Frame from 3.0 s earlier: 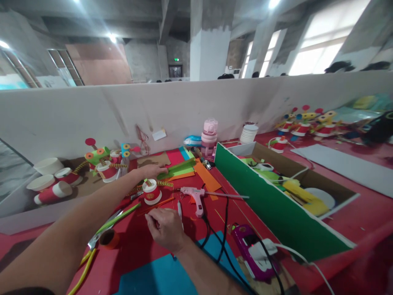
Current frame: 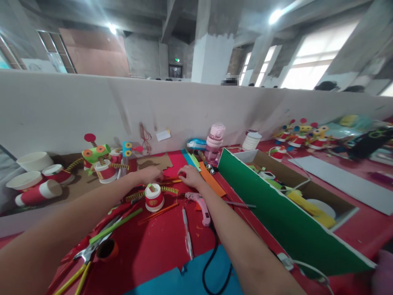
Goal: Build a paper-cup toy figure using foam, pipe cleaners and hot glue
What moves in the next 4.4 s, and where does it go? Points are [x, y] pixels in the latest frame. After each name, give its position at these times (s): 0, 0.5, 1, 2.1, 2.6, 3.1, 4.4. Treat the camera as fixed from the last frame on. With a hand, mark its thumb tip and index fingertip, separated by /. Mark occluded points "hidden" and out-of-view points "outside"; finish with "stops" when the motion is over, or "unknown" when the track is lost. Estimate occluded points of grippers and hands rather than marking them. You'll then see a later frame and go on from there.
stack of colored foam sheets: [176, 165] [176, 165] [175, 166] [172, 170] [172, 168] [173, 166] [169, 167]
left hand: [158, 183]/[157, 185] [158, 180]/[156, 182] [158, 183]/[156, 182] [155, 184]/[155, 186] [154, 182]/[155, 184] [155, 173]/[157, 174] [159, 183]/[155, 184]
right hand: [180, 177]/[179, 176] [174, 179]/[174, 179] [185, 180]/[180, 174] [185, 171]/[181, 175] [181, 180]/[179, 173] [181, 175]/[181, 175] [181, 173]/[172, 167]

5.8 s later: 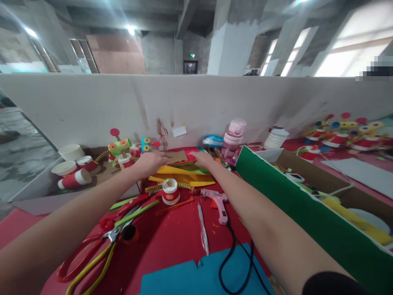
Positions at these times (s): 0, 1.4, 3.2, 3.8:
yellow foam sheet: [181, 176] [182, 183] [175, 258] [175, 253]
stack of colored foam sheets: [185, 161] [178, 158] [179, 162] [177, 154]

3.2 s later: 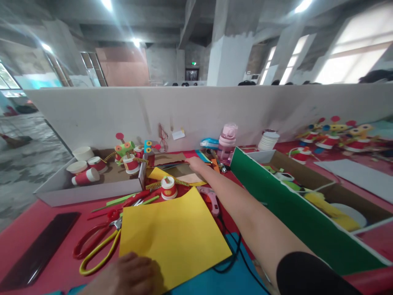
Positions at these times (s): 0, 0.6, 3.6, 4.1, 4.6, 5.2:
stack of colored foam sheets: [178, 162] [177, 155] [182, 167] [181, 165] [181, 169] [183, 169]
left hand: [153, 286]/[164, 268] [154, 178]/[159, 178] unknown
right hand: [190, 165]/[185, 162] [192, 159]/[187, 157] [191, 173]/[185, 167] [182, 181]/[179, 169] [190, 161]/[189, 162] [179, 223]/[177, 229]

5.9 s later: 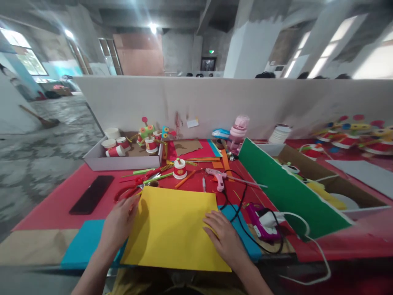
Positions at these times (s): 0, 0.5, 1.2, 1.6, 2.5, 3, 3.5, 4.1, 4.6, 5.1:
yellow foam sheet: [176, 227] [167, 226] stops
pink hot glue gun: [218, 176] [218, 176] [218, 176] [218, 176] [218, 176] [218, 176] [218, 175] [221, 168] stops
white pen: [204, 184] [204, 184] [204, 184] [204, 184] [204, 184] [204, 184] [204, 184] [204, 184] [203, 179] [207, 171]
scissors with red and yellow handles: [140, 187] [141, 188] [137, 188] [127, 189] stops
left hand: [135, 205]/[139, 196] [131, 199]/[139, 189] [124, 195]/[132, 192] [137, 178]/[139, 174] [141, 173]/[144, 171] [154, 188]/[153, 187] [183, 248]/[188, 224] [181, 242]/[188, 225] [180, 242]/[188, 225] [176, 239]/[183, 224]
right hand: [206, 226]/[201, 222] [200, 228]/[194, 224] [198, 222]/[192, 219] [199, 218]/[192, 211] [199, 217]/[193, 211] [211, 210]/[205, 203] [208, 181]/[210, 182] [221, 177]/[225, 175] [202, 181]/[208, 182] [195, 175]/[193, 178]

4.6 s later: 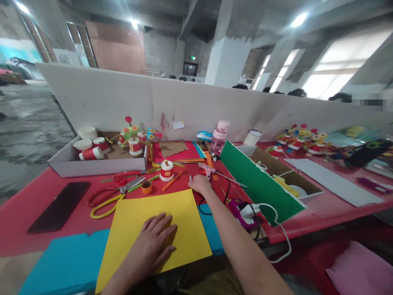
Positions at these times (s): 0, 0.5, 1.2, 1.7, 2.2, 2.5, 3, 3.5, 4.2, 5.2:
white pen: [190, 179] [195, 172] [197, 175] stops
left hand: [170, 245]/[178, 227] [167, 243]/[172, 226] [141, 172]/[145, 170] [142, 175]/[145, 173] [144, 177]/[147, 176] [145, 178]/[148, 176] [149, 179]/[150, 176] [144, 178]/[148, 173] unknown
right hand: [190, 182]/[194, 183] [183, 177]/[181, 179] [162, 176]/[170, 171] [158, 171]/[168, 166] unknown

